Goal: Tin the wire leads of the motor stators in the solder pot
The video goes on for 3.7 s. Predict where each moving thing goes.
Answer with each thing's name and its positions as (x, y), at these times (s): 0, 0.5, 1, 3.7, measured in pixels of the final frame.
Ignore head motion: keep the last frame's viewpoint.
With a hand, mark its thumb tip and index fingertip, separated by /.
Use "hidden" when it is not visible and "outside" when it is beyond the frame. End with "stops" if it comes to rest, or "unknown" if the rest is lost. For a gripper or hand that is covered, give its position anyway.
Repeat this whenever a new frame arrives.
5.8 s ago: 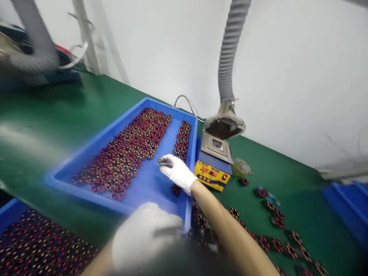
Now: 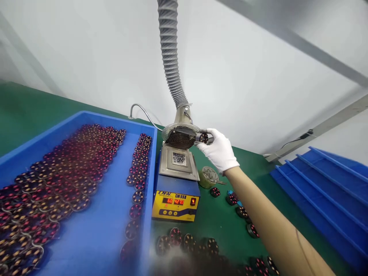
round copper-wound motor stator: (205, 138) (190, 170) (98, 209) hidden
right hand: (199, 142)/(200, 132) (193, 167)/(189, 160) (80, 232)/(100, 191) (177, 151)/(179, 148)

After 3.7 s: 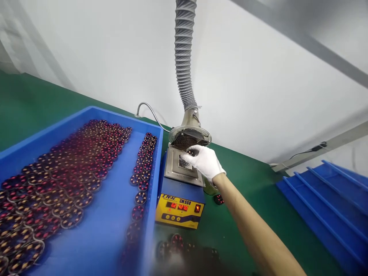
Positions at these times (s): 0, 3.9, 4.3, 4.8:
round copper-wound motor stator: (191, 153) (210, 189) (187, 259) (58, 273)
right hand: (184, 155)/(186, 152) (218, 181)/(204, 179) (204, 250)/(177, 235) outside

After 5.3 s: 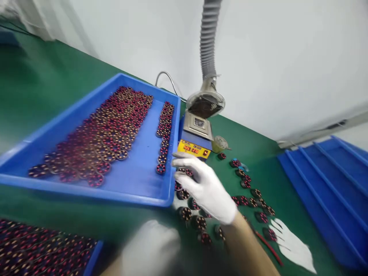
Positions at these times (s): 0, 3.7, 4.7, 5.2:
round copper-wound motor stator: hidden (218, 122) (206, 114) (224, 107)
right hand: (175, 175)/(170, 167) (221, 126)/(210, 119) (212, 119)/(204, 120) (222, 110)/(220, 107)

